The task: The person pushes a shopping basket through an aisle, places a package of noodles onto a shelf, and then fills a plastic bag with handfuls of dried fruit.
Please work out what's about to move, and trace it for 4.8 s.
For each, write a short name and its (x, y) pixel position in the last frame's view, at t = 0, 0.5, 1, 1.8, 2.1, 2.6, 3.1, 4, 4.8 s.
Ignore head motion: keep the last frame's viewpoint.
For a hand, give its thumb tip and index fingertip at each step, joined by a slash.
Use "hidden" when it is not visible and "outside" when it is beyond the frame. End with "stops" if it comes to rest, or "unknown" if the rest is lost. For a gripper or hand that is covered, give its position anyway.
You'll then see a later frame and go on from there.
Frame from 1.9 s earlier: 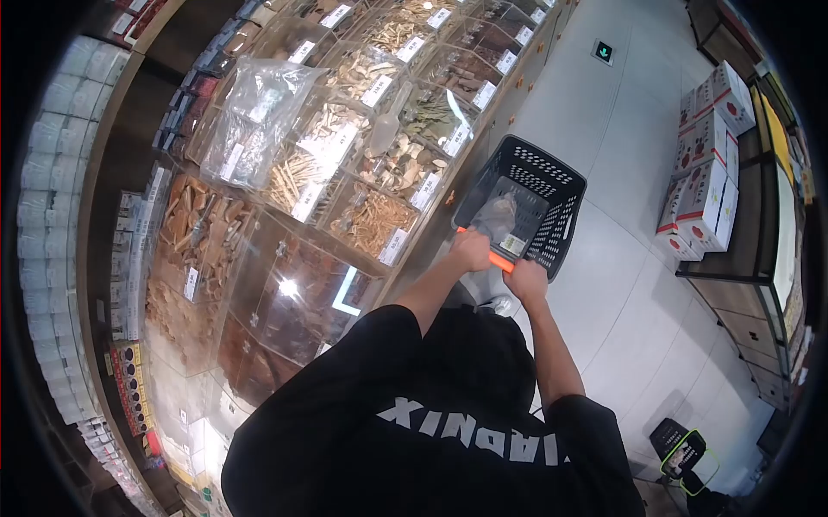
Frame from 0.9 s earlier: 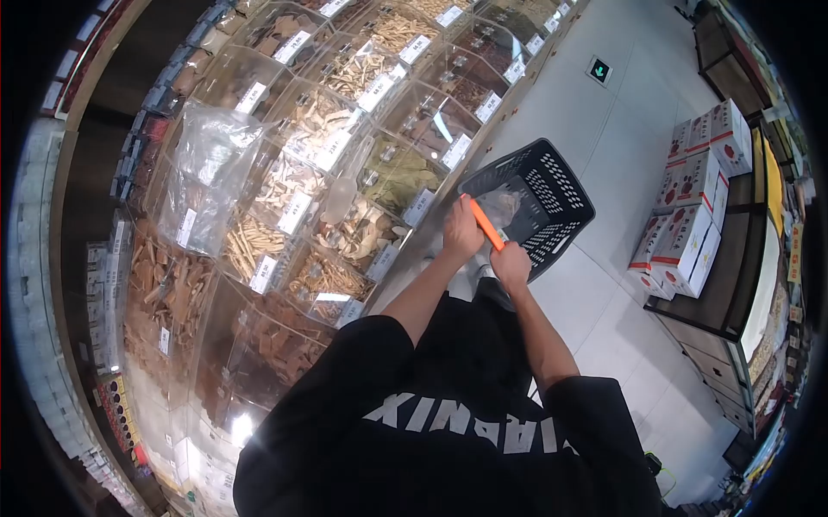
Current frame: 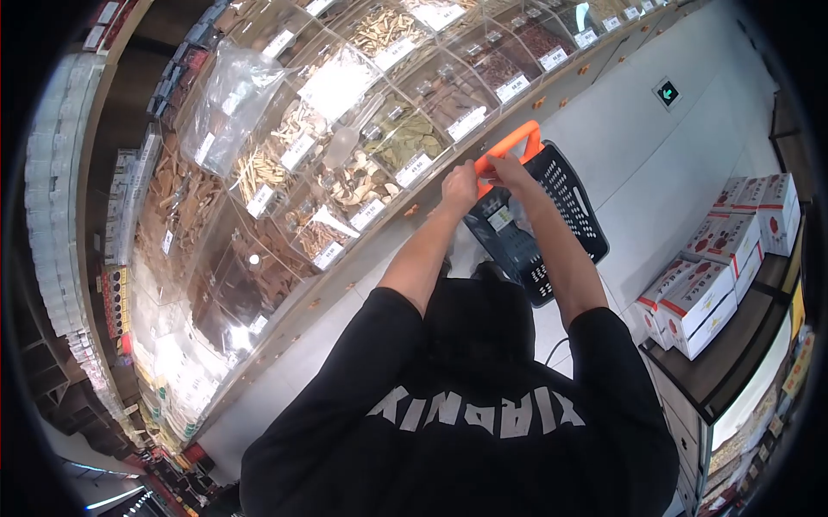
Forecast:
flat clear plastic bag: (233, 103) (233, 103) (233, 103) (233, 103) (233, 103) (233, 103) (233, 103) (233, 103) (239, 121)
left hand: (479, 177)/(473, 171) (421, 207)/(418, 202) (266, 230)/(265, 228) (312, 206)/(313, 210) (343, 195)/(343, 201) (361, 224)/(363, 224) (316, 226)/(315, 230) (213, 179)/(206, 181) (233, 190)/(234, 193)
right hand: (489, 155)/(486, 159) (484, 148)/(480, 156) (359, 147)/(364, 160) (373, 216)/(386, 212) (421, 220)/(433, 220) (440, 234)/(449, 234) (415, 244)/(426, 242) (290, 103)/(295, 82) (285, 81)/(292, 79)

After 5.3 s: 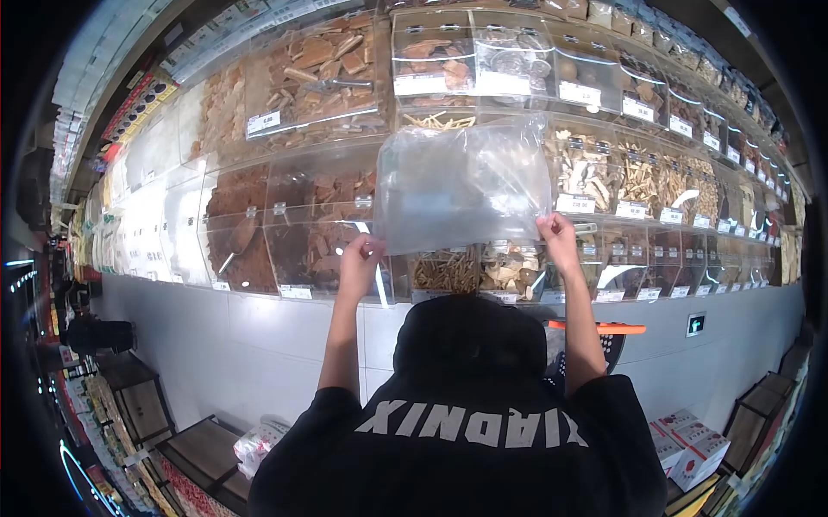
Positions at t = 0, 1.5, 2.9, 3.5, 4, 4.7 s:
flat clear plastic bag: (463, 184) (328, 188) stops
left hand: (385, 246)/(382, 250) (504, 330)/(500, 326) (563, 342)/(558, 342) (577, 347)/(561, 348) (568, 340)/(558, 337) (573, 346)/(565, 349)
right hand: (541, 220)/(542, 225) (536, 410)/(531, 417) (571, 342)/(580, 331) (564, 373)/(564, 373) (553, 379)/(553, 379) (575, 353)/(583, 354)

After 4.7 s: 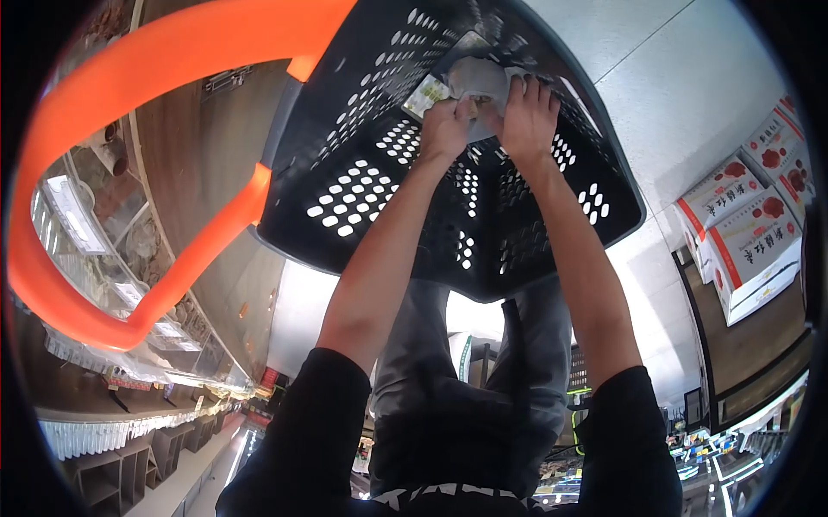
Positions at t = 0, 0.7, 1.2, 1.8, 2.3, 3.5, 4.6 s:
crumpled translucent plastic bag: (479, 93) (459, 152) (376, 448) outside outside (193, 450) (123, 358)
left hand: (470, 97)/(464, 114) (467, 168)/(469, 179) (419, 473)/(437, 472) outside outside (199, 435)/(190, 431) (126, 388)/(121, 383)
right hand: (493, 103)/(520, 86) (514, 175)/(517, 169) (442, 372)/(449, 335) outside (296, 488)/(294, 482) (191, 452)/(188, 449) (115, 371)/(116, 360)

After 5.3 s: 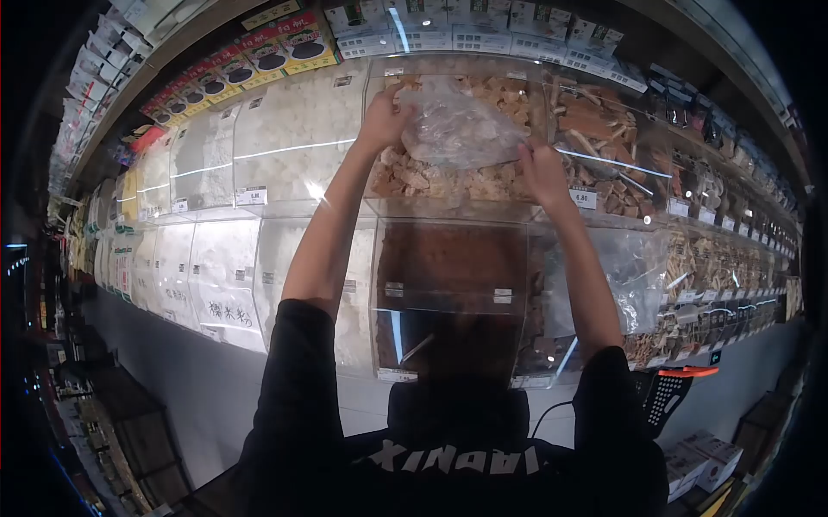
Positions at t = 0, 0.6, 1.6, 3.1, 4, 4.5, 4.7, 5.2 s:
crumpled translucent plastic bag: (458, 124) (470, 87) (420, 199) (447, 280) (455, 278) (462, 284) stops
left hand: (414, 101)/(404, 87) (394, 29)/(386, 30) (485, 390)/(495, 382) (423, 259)/(409, 231) (402, 254)/(382, 230) (532, 379)/(534, 351) (576, 406)/(582, 382) (616, 428)/(621, 410)
right hand: (524, 144)/(530, 148) (566, 62)/(560, 70) (572, 240)/(569, 212) (457, 267)/(474, 231) (515, 350)/(542, 337) (559, 413)/(570, 414) (565, 437)/(565, 436) (572, 456)/(568, 457)

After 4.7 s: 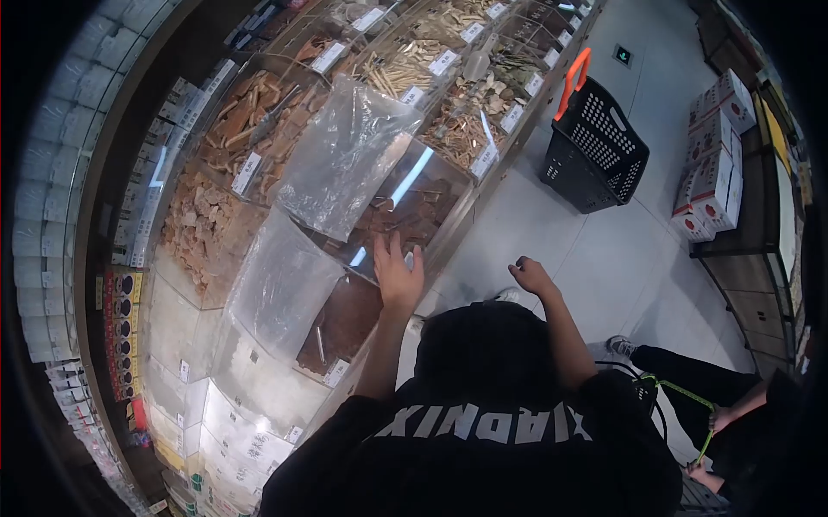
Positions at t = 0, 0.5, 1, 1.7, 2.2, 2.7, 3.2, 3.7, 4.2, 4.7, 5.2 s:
black shopping basket with orange handle: (595, 146) (595, 146) (595, 146) (600, 149) (595, 157) (579, 164) (574, 177) (574, 190) (580, 199) (553, 238) (517, 328)
left hand: (420, 250)/(397, 232) (518, 207)/(501, 192) (569, 75)/(559, 73) (589, 102)/(582, 109) (595, 158)/(597, 165) (612, 178)/(608, 172) (630, 213)/(624, 213) (633, 251)/(631, 250) (623, 265)/(620, 267) (643, 301)/(636, 301) (630, 344)/(623, 349)
right hand: (513, 267)/(522, 265) (564, 267)/(568, 270) (599, 154)/(602, 162) (596, 115)/(600, 125) (609, 161)/(609, 163) (637, 200)/(636, 201) (645, 216)/(643, 212) (650, 250)/(648, 245) (642, 270)/(641, 265) (659, 281)/(655, 277) (633, 321)/(627, 318)

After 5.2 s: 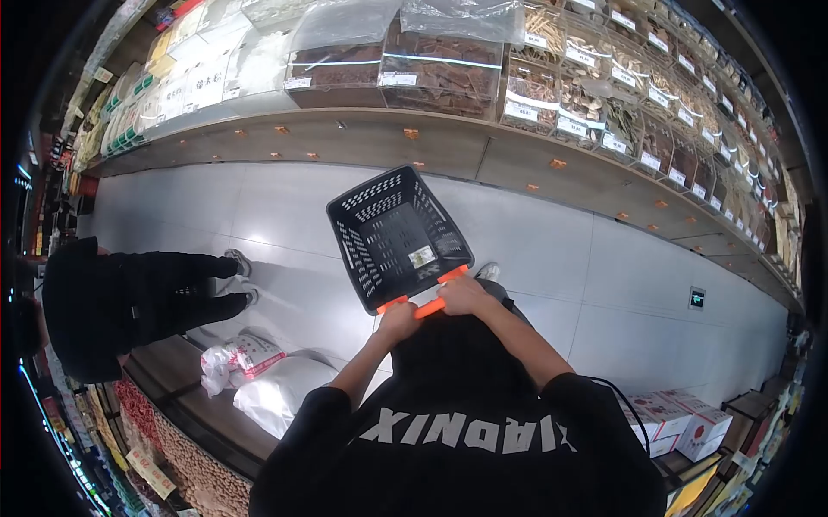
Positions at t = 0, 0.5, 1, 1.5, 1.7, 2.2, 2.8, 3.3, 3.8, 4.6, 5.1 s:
black shopping basket with orange handle: (399, 239) (364, 246) (341, 208) (311, 183) (292, 176) (254, 169) (237, 153) (249, 157) (251, 146) (229, 151) (213, 155)
left hand: (425, 318)/(417, 316) (404, 319)/(398, 319) (367, 283)/(360, 286) (355, 242)/(354, 245) (346, 215)/(344, 222) (290, 188)/(291, 195) (262, 186)/(262, 189) (254, 154)/(249, 160) (258, 140)/(251, 149) (248, 167)/(246, 173) (241, 170)/(240, 177)
right hand: (450, 304)/(450, 299) (424, 296)/(424, 292) (386, 266)/(388, 262) (368, 216)/(370, 214) (353, 191)/(354, 190) (301, 170)/(299, 167) (267, 152)/(261, 146) (333, 68)/(337, 62) (327, 67)/(331, 64) (257, 114)/(252, 107) (241, 148)/(237, 147)

